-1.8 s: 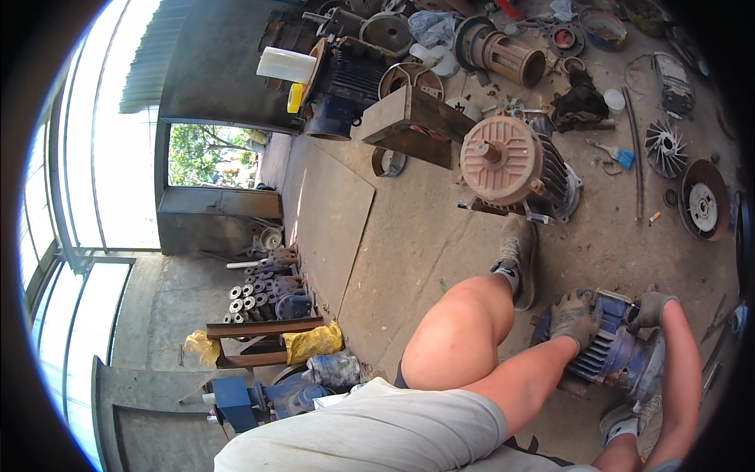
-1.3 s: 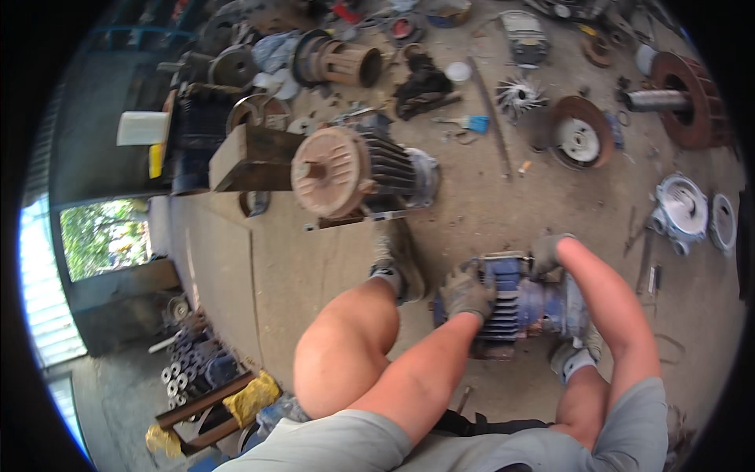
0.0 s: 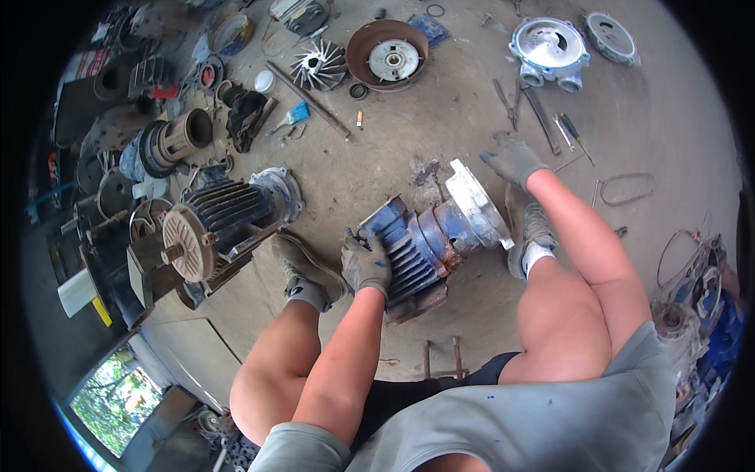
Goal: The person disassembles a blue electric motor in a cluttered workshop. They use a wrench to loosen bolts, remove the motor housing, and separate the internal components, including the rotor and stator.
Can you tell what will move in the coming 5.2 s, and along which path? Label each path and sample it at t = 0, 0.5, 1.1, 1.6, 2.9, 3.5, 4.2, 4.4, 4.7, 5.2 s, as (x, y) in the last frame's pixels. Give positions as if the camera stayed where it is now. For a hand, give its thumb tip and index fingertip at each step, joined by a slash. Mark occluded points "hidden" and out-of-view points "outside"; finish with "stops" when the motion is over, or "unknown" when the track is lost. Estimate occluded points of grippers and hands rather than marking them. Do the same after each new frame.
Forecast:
blue electric motor with silver flange: (427, 245) (417, 253) (418, 252) (435, 263) (462, 289) (462, 281) (456, 281) (453, 277) (413, 257) (430, 239)
left hand: (369, 232)/(353, 234) (366, 204)/(370, 220) (369, 203)/(380, 223) (381, 225)/(376, 242) (401, 303)/(407, 303) (398, 339)/(388, 328) (425, 350)/(422, 337) (400, 338)/(397, 327) (343, 274)/(347, 268) (384, 232)/(376, 214)
right hand: (484, 153)/(499, 155) (446, 181)/(452, 184) (448, 185)/(456, 194) (478, 206)/(484, 199) (496, 253)/(498, 238) (488, 244)/(490, 212) (483, 244)/(482, 227) (487, 243)/(489, 230) (504, 190)/(511, 188) (514, 166)/(505, 153)

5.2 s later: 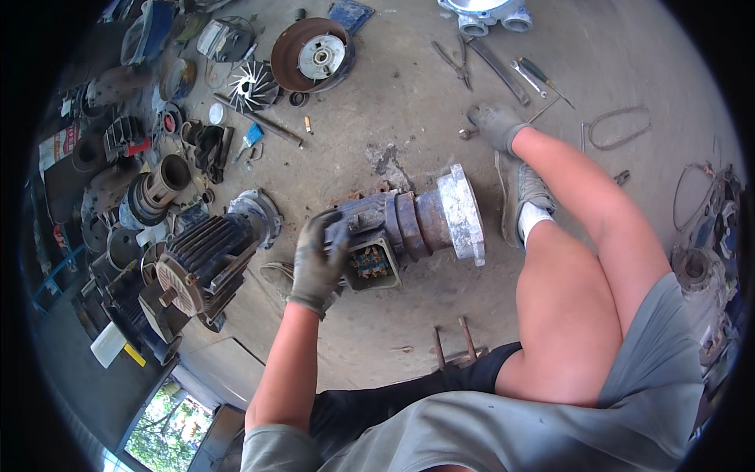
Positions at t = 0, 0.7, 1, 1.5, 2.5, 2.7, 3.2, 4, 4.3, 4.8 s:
silver combination wrench: (481, 129) (433, 152) (420, 139) (410, 155) (412, 160) stops
left hand: (345, 235)/(336, 217) (385, 232)/(375, 221) (327, 204)/(329, 209) (332, 211)/(327, 212) (333, 212)/(327, 214) unknown
right hand: (484, 128)/(472, 116) (429, 126)/(423, 142) (410, 126)/(413, 140) (396, 135)/(395, 147) (398, 150)/(396, 162) (401, 151)/(398, 163) (394, 149)/(394, 162) (395, 131)/(398, 143) (393, 146)/(399, 148) (399, 171)/(408, 167)

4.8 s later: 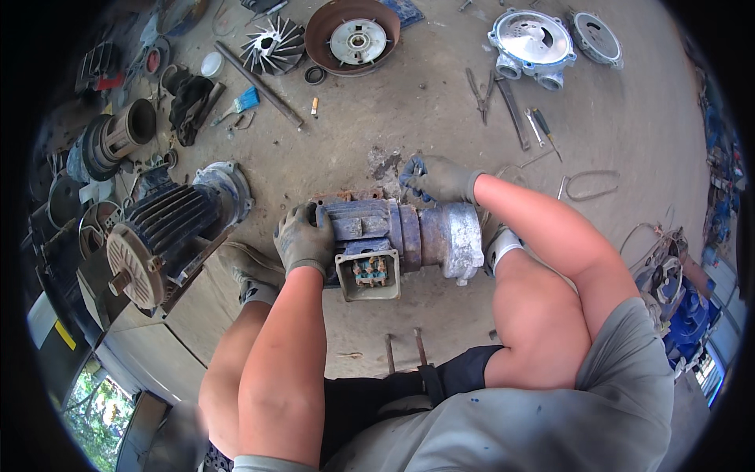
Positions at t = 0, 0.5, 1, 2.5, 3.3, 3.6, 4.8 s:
right hand: (402, 181)/(407, 178) (404, 177)/(414, 170) (402, 148)/(412, 168) (397, 156)/(399, 172) (400, 152)/(401, 172) (408, 157)/(405, 173) (405, 187)/(403, 190)

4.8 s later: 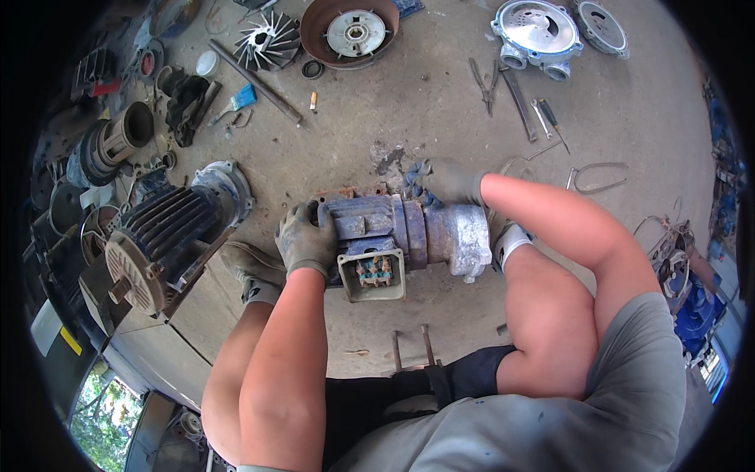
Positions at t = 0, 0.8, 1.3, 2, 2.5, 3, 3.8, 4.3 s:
silver combination wrench: (416, 181) (413, 165) stops
right hand: (409, 182)/(407, 185) (401, 166)/(406, 164) (410, 158)/(413, 167) (408, 159)/(407, 170) (415, 158)/(415, 166) (410, 158)/(407, 166) (416, 158)/(414, 168) (410, 157)/(409, 168)

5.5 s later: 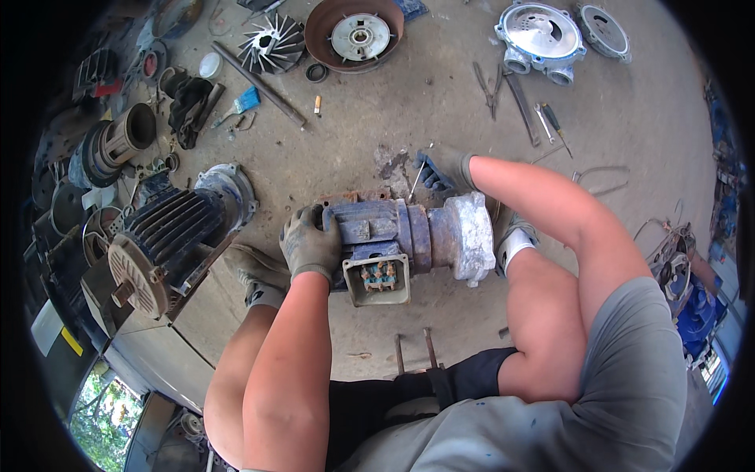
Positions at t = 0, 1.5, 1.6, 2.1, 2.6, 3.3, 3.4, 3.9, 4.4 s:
silver combination wrench: (420, 171) (414, 169) (414, 169) (411, 169) (412, 169) (413, 170) (415, 170) (402, 205) (411, 168)
right hand: (414, 160)/(415, 168) (405, 156)/(406, 168) (406, 157)/(406, 169) (402, 155)/(404, 174) (402, 153)/(406, 179) (404, 158)/(406, 170) (404, 162)/(408, 171) (395, 203)/(397, 192) (401, 154)/(403, 169)

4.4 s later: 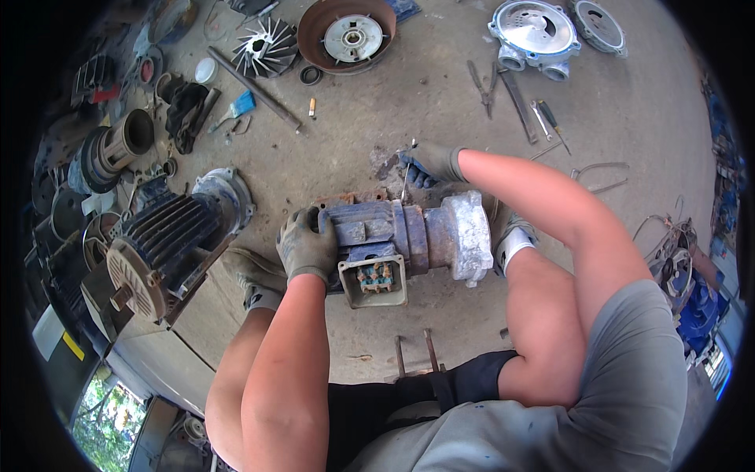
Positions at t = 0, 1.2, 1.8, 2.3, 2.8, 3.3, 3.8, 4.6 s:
silver combination wrench: (408, 169) (414, 175) (415, 175) (412, 165) (412, 170) (413, 164) (403, 186) hidden
right hand: (397, 154)/(399, 170) (407, 161)/(410, 171) (409, 168)/(408, 179) (401, 159)/(400, 169) (399, 166)/(399, 177) (407, 174)/(414, 170) (403, 202)/(410, 193) (405, 206)/(411, 205)

